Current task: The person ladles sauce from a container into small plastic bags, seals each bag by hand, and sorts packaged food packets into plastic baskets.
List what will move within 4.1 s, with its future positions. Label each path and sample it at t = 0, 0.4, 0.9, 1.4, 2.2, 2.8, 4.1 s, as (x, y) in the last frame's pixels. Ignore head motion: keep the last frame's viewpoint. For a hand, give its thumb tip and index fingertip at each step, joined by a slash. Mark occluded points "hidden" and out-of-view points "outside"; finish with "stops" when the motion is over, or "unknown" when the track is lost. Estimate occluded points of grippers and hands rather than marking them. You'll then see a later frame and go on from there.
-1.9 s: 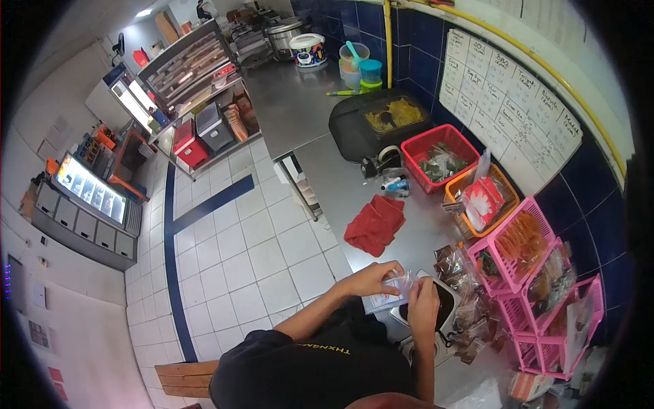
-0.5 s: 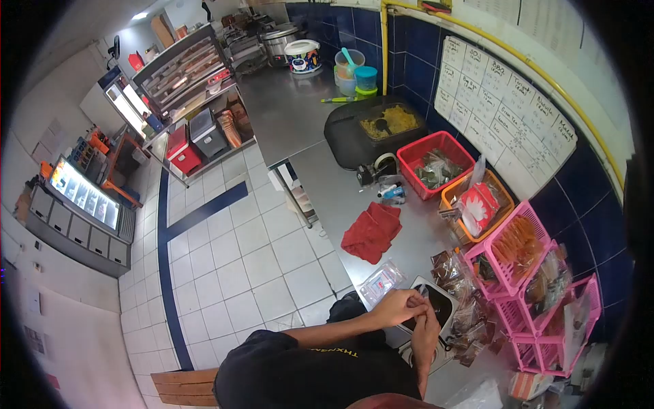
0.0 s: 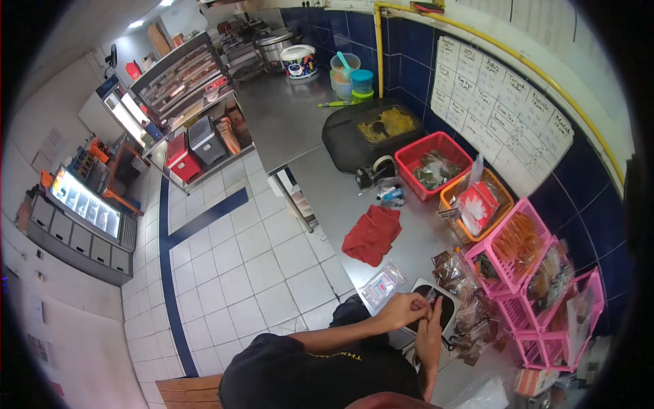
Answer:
small clear plastic sauce bag: (427, 303) (429, 300) (426, 310) (424, 313) (421, 320) (413, 338) (416, 325)
left hand: (428, 309)/(425, 307) (427, 305)/(423, 305) (427, 310)/(423, 309) (423, 315)/(416, 313) (424, 306)/(414, 314) (422, 329)/(413, 328) (414, 333)/(416, 322)
right hand: (425, 318)/(441, 297) (428, 317)/(441, 298) (424, 316)/(430, 307) (424, 317)/(428, 318) (417, 323)/(421, 320) (426, 330)/(425, 331) (428, 333)/(427, 336)

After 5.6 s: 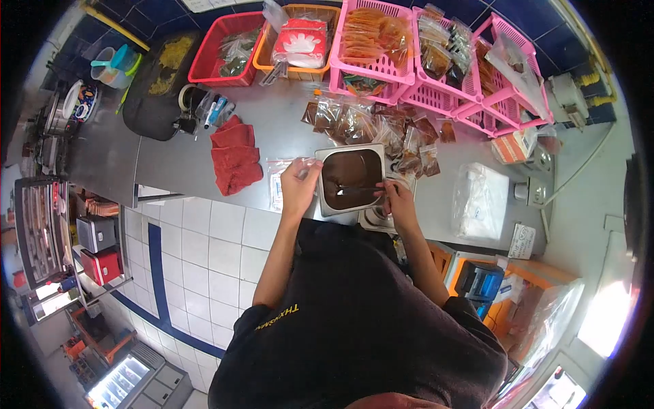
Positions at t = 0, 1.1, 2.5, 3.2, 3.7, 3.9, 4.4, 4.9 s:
small clear plastic sauce bag: (306, 169) (306, 182) (319, 174) (316, 173) (314, 171) (313, 171) (314, 172) (323, 174)
black ladle: (360, 189) (376, 162) (361, 163) (356, 171) (353, 170) (353, 161) (362, 152) (370, 181)
left hand: (319, 164)/(317, 163) (324, 184)/(315, 172) (338, 174)/(326, 164) (337, 169)/(327, 163) (335, 169)/(323, 162) (334, 171)/(324, 160) (335, 172)/(323, 165) (342, 175)/(328, 166)
right hand: (388, 181)/(379, 186) (433, 147)/(420, 152) (438, 155)/(425, 156) (436, 191)/(423, 179) (428, 194)/(418, 178) (434, 168)/(417, 165) (432, 151)/(415, 153) (388, 172)/(397, 160)

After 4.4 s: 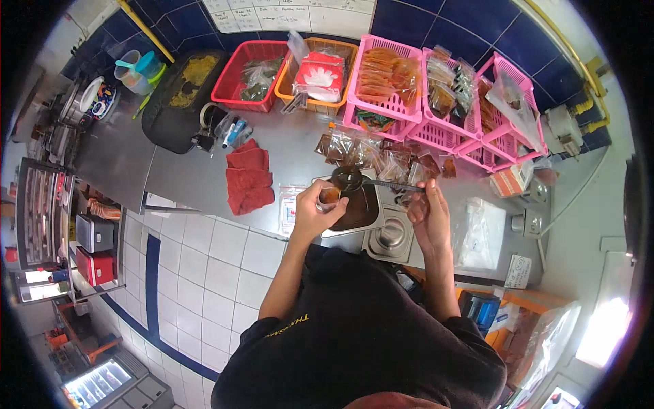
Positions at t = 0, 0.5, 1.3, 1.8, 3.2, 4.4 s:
small clear plastic sauce bag: (328, 197) (336, 200) (361, 207) (364, 209) (370, 210) (459, 220)
black ladle: (372, 182) (377, 210) hidden hidden hidden (395, 211)
left hand: (347, 199)/(336, 191) (354, 202)/(341, 193) (352, 201)/(344, 180) (349, 202)/(332, 189) (361, 202)/(337, 196) (448, 108)/(455, 94)
right hand: (435, 183)/(419, 184) (394, 203)/(402, 191) (379, 211)/(379, 206) (379, 215)/(378, 209) (380, 216)/(385, 209) (455, 229)/(457, 230)

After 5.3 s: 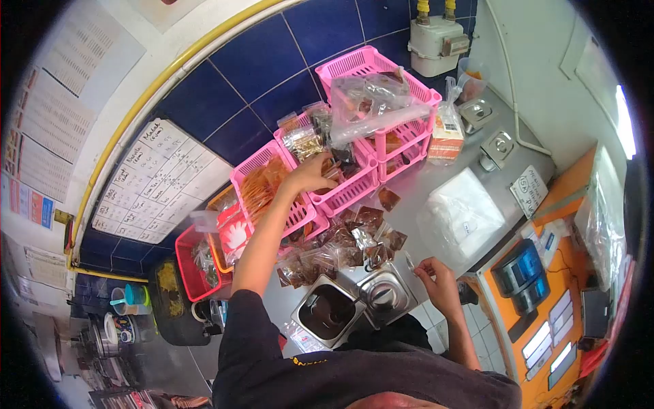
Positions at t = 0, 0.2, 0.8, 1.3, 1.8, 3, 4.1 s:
small clear plastic sauce bag: (410, 263) (410, 266) (410, 269) (416, 265) (419, 264) (423, 264) (426, 264)
left hand: (330, 184)/(329, 155) (330, 182)/(341, 162) (334, 186)/(342, 180) (314, 148)/(307, 128) (316, 163)/(313, 157) (326, 171)/(326, 160) (325, 178)/(325, 177)
right hand: (418, 270)/(422, 269) (420, 271)/(424, 270) (420, 270)/(425, 269) (426, 270)/(429, 270) (431, 268)/(434, 267) stops

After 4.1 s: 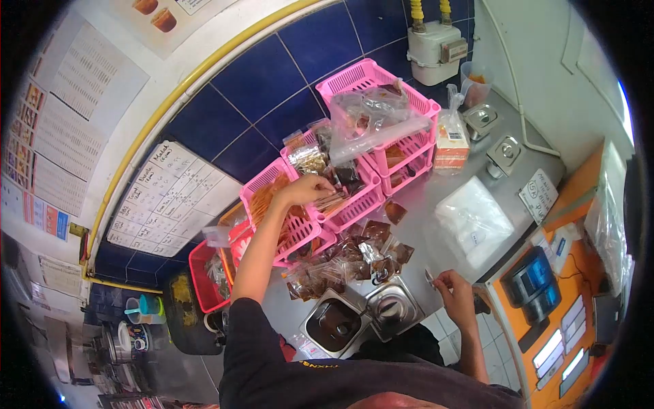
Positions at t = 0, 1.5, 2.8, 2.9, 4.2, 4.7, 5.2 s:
small clear plastic sauce bag: (429, 278) (432, 284) (434, 282) (428, 283) (438, 284) (433, 282) (331, 198)
shiny clear sauce packets: (307, 160) (310, 167) (310, 163) (312, 164) (305, 155) (314, 170) (315, 171)
left hand: (329, 194)/(330, 194) (322, 178)/(326, 173) (309, 160)/(306, 160) (314, 164)/(308, 165) (294, 145)/(292, 141) (312, 182)/(309, 173) (284, 208)/(287, 189)
right hand: (438, 283)/(438, 282) (442, 286)/(442, 285) (442, 283)/(446, 283) (440, 282)/(443, 281) (446, 287)/(449, 288) (441, 284)/(446, 284) (347, 188)/(344, 179)

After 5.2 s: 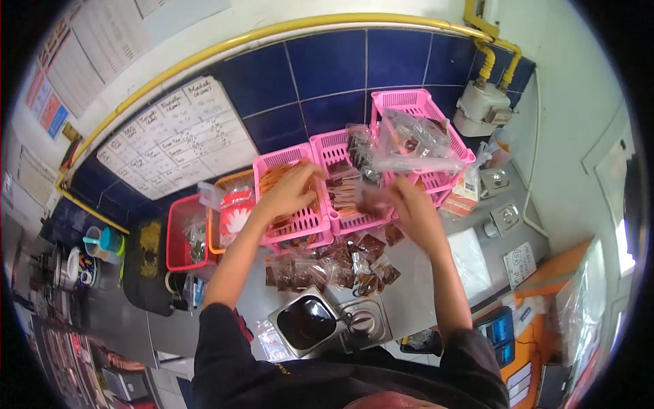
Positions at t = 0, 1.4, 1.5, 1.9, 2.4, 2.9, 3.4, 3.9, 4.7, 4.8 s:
small clear plastic sauce bag: (372, 199) (388, 265) (391, 252) (389, 237) (397, 248) (396, 252) (339, 177) (336, 155) stops
small brown sauce packet: (393, 233) (393, 233) (393, 233) (389, 234) (397, 245) (395, 249) (339, 175) (336, 152) stops
left hand: (309, 193)/(320, 175) (270, 384)/(268, 380) (271, 388)/(268, 385) (284, 403)/(278, 404) unknown
right hand: (391, 196)/(390, 188) (389, 262)/(386, 254) (393, 244)/(390, 240) (391, 233)/(387, 228) (394, 238)/(392, 230) (396, 244)/(393, 237) (338, 162)/(338, 156) (328, 141)/(327, 141) (333, 148)/(330, 144) (337, 152)/(333, 147)

